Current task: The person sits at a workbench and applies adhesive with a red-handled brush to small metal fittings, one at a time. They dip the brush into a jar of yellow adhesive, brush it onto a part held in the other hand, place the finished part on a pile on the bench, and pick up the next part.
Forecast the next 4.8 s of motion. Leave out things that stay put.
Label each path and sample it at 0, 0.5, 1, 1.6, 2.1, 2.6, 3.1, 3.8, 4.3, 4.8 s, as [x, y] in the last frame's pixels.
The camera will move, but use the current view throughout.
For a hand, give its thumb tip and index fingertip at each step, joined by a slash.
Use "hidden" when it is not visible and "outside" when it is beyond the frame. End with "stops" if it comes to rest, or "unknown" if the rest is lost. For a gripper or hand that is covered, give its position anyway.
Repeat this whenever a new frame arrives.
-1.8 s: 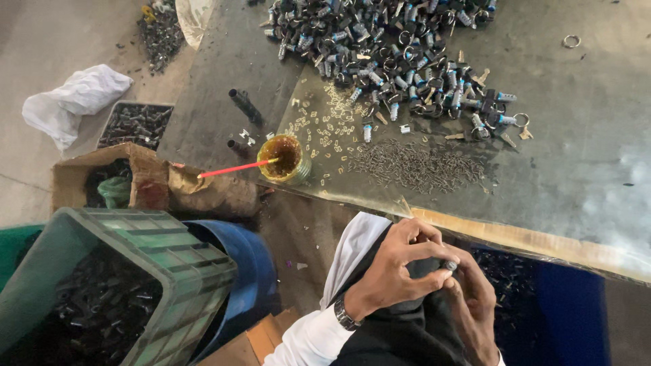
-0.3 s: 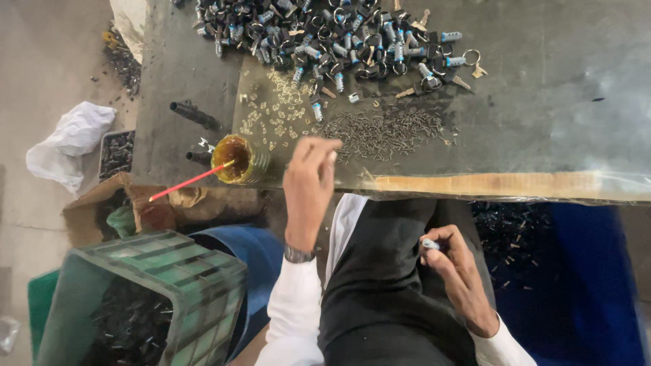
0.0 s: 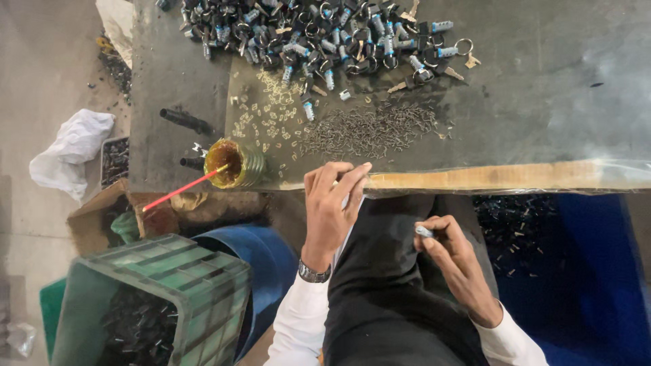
lock cylinder with key: [424, 232] [420, 229] [424, 217] [435, 165] [428, 162] [438, 166] [435, 176] [419, 178] [433, 173] [431, 171]
left hand: [367, 182]/[368, 165] [403, 194]/[393, 163] [387, 189]/[386, 179] [400, 168]/[399, 159] [398, 157]/[399, 149] [402, 166]/[405, 161] [397, 172]/[399, 169] [388, 160]/[392, 161] [399, 167]/[395, 161] [394, 163]/[393, 157]
right hand: [427, 240]/[422, 234] [422, 240]/[418, 229] [427, 227]/[424, 216] [416, 168]/[419, 161] [408, 162]/[410, 151] [416, 165]/[419, 163] [413, 174]/[416, 172] [407, 181]/[415, 171] [416, 172]/[421, 164] [415, 171]/[420, 163]

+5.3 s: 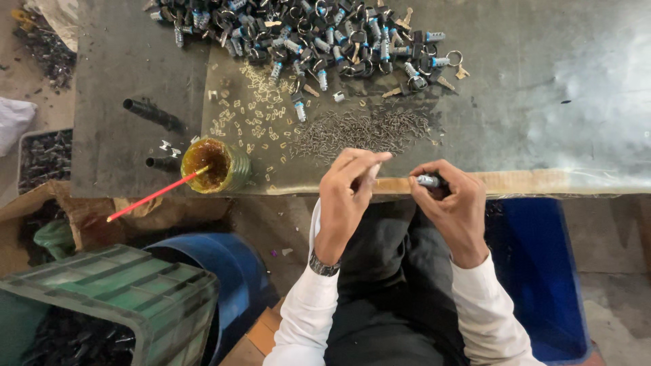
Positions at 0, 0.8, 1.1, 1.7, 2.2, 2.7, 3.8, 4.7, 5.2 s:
red-handled brush: [158, 194] [158, 194] [158, 194] [158, 194] [158, 194] [158, 194] [320, 233] [161, 207] [164, 201]
lock cylinder with key: [429, 181] [414, 227] [415, 230] [413, 230] [414, 232] [407, 236] [403, 231] [485, 221] hidden
left hand: [377, 165]/[385, 151] [397, 231]/[394, 224] [405, 233]/[402, 226] [407, 233]/[404, 226] [408, 235]/[402, 227] [229, 206]/[195, 194] [301, 233]/[305, 228] [166, 200]/[163, 199] [326, 152]/[327, 145]
right hand: [413, 179]/[418, 176] [421, 235]/[411, 220] [411, 243]/[414, 231] [412, 241]/[424, 234] [412, 243]/[423, 241] [415, 243]/[421, 229] [403, 240]/[426, 238] [484, 236]/[498, 238] [469, 223]/[484, 217]

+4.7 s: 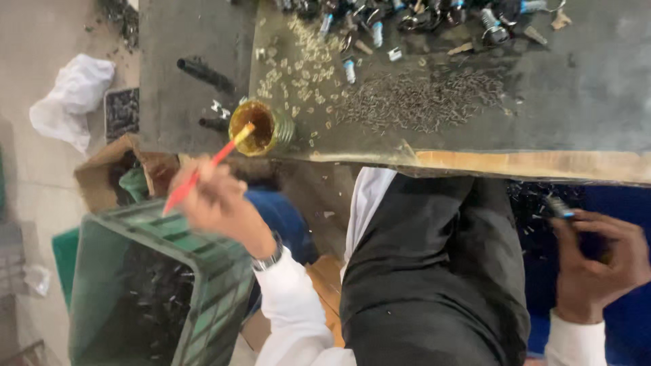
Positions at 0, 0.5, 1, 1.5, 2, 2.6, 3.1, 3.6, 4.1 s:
lock cylinder with key: [531, 6] [531, 6] [531, 6] [533, 3] outside [473, 207] [464, 211] [463, 214] [452, 213]
left hand: [212, 161]/[211, 160] [374, 119]/[376, 111] [458, 181]/[462, 153] [430, 183]/[438, 177] [430, 191]/[430, 188] [454, 211]/[456, 202] [455, 211]/[454, 202] [456, 217]/[451, 204] [254, 180]/[208, 177]
right hand: [556, 226]/[574, 230] [538, 208]/[560, 204] [491, 222]/[504, 211] [546, 22]/[551, 1] outside [479, 215]/[468, 208] [475, 216]/[461, 214] [471, 222]/[462, 218] [465, 216]/[453, 218]

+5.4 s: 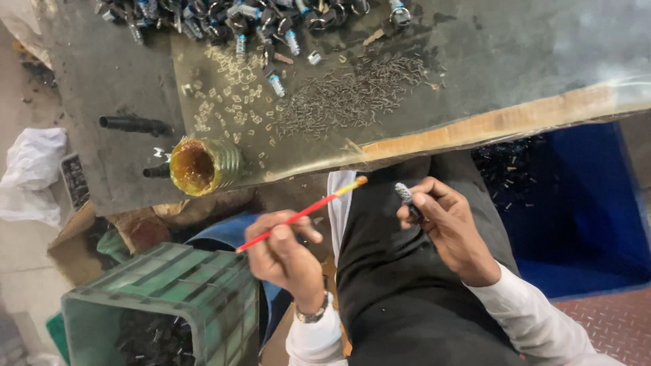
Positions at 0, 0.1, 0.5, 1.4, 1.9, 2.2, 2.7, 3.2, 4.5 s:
red-handled brush: [302, 215] [253, 221] [153, 213] [148, 208] stops
lock cylinder with key: [405, 194] [418, 192] hidden hidden hidden hidden hidden hidden hidden
lock cylinder with key: [276, 83] [276, 83] [276, 83] [321, 137] [412, 209] [442, 199] [420, 195] [417, 203] [381, 208]
left hand: [273, 229]/[279, 218] [225, 244]/[232, 230] [146, 234]/[117, 236] [322, 155]/[308, 153] [400, 159]/[382, 121] [379, 162]/[374, 149] [399, 200]/[398, 188] [402, 213]/[400, 205] [283, 211]/[273, 207]
right hand: [421, 193]/[413, 197] [438, 193]/[428, 196] [544, 156]/[557, 148] [430, 215]/[453, 178] [421, 218]/[399, 206] [454, 197]/[420, 206] [424, 205]/[414, 201] [426, 210]/[418, 201] [389, 217]/[387, 206]

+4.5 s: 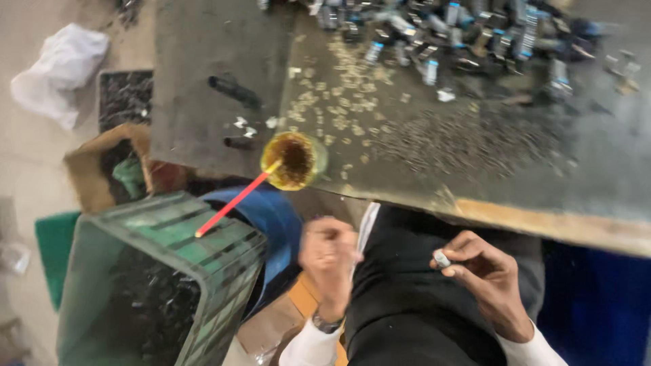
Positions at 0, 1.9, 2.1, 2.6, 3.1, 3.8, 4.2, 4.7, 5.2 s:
lock cylinder with key: [559, 79] [559, 79] [559, 79] [559, 79] [559, 79] [573, 259] [520, 277] [561, 264] [541, 259]
left hand: [349, 230]/[339, 221] [349, 216]/[350, 201] [438, 131]/[441, 118] [445, 110]/[441, 100] [552, 76]/[583, 61] [563, 256]/[585, 234] [567, 223]/[582, 179] [506, 236]/[515, 223] [495, 256]/[499, 246]
right hand: [445, 270]/[447, 260] [586, 262]/[612, 259] [537, 260]/[549, 255] [513, 256]/[523, 244] [495, 256]/[501, 246] [532, 261]/[562, 238] [520, 277]/[489, 277] [532, 264]/[522, 256] [499, 252]/[488, 248]

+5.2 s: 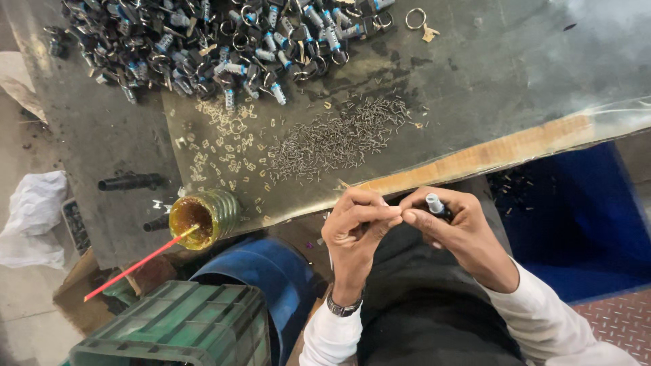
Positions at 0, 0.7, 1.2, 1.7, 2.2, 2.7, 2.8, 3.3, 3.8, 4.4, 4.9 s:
red-handled brush: [141, 262] [141, 262] [141, 262] [141, 262] [141, 262] [141, 262] [141, 262] [141, 262] [141, 262] [228, 275] [285, 244]
lock cylinder with key: [435, 204] [431, 181] [446, 185] [404, 214] [399, 219] [399, 220] [399, 218] [395, 224] [371, 228] [356, 233] [371, 225]
left hand: [400, 220]/[393, 210] [376, 202]/[372, 197] [378, 213]/[373, 205] [392, 219]/[385, 211] [390, 221]/[383, 213] [392, 221]/[384, 213] [393, 222]/[385, 212] [353, 228]/[343, 214] [171, 263]/[138, 266] [197, 294]/[214, 278] [262, 254]/[273, 246]
right hand: [408, 213]/[402, 214] [408, 174]/[416, 169] [449, 196]/[428, 188] [410, 227]/[417, 213] [408, 229]/[416, 217] [409, 231]/[417, 222] [409, 231]/[417, 222] [404, 233]/[405, 209] [388, 230]/[378, 211] [371, 240]/[376, 226] [380, 233]/[390, 221]

